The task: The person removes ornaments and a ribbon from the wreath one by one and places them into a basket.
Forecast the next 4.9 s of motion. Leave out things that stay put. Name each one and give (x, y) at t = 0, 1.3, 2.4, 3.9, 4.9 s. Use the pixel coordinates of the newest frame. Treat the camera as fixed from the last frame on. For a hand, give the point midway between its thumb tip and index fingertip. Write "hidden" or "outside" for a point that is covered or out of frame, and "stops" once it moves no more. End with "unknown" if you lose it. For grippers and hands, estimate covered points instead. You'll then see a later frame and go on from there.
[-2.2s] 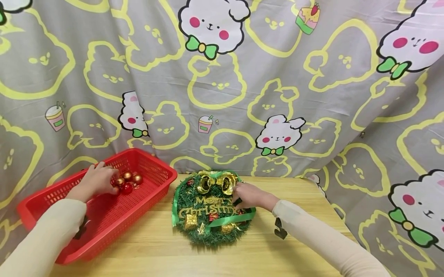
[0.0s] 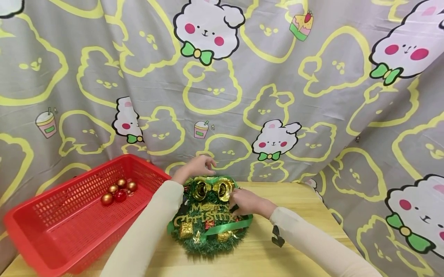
green satin ribbon: (214, 179) (214, 179) (221, 176) (221, 159) (216, 149)
left hand: (216, 172) (219, 180) (216, 178) (219, 159) (212, 148)

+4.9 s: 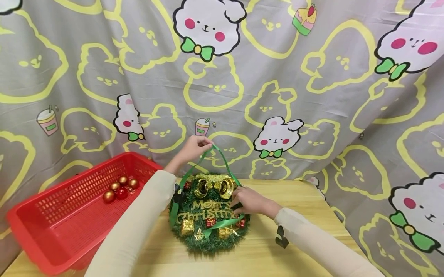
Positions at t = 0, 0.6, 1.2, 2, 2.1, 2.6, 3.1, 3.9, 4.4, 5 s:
green satin ribbon: (216, 147) (212, 144) (202, 146) (191, 126) (190, 124) (188, 116) (172, 110) (130, 99) (109, 103) (85, 108)
left hand: (213, 146) (208, 142) (197, 144) (185, 123) (185, 121) (182, 113) (166, 107) (121, 91) (98, 96) (68, 100)

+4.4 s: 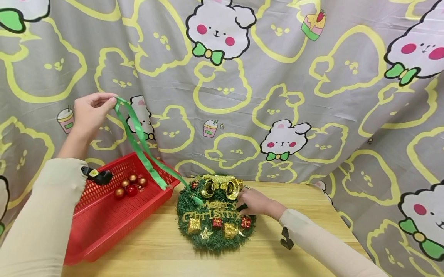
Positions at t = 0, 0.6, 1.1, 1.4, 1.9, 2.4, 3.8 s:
green satin ribbon: (125, 104) (102, 108) (91, 117) (105, 123) (127, 133) (153, 151) (128, 179)
left hand: (114, 97) (87, 101) (77, 109) unknown

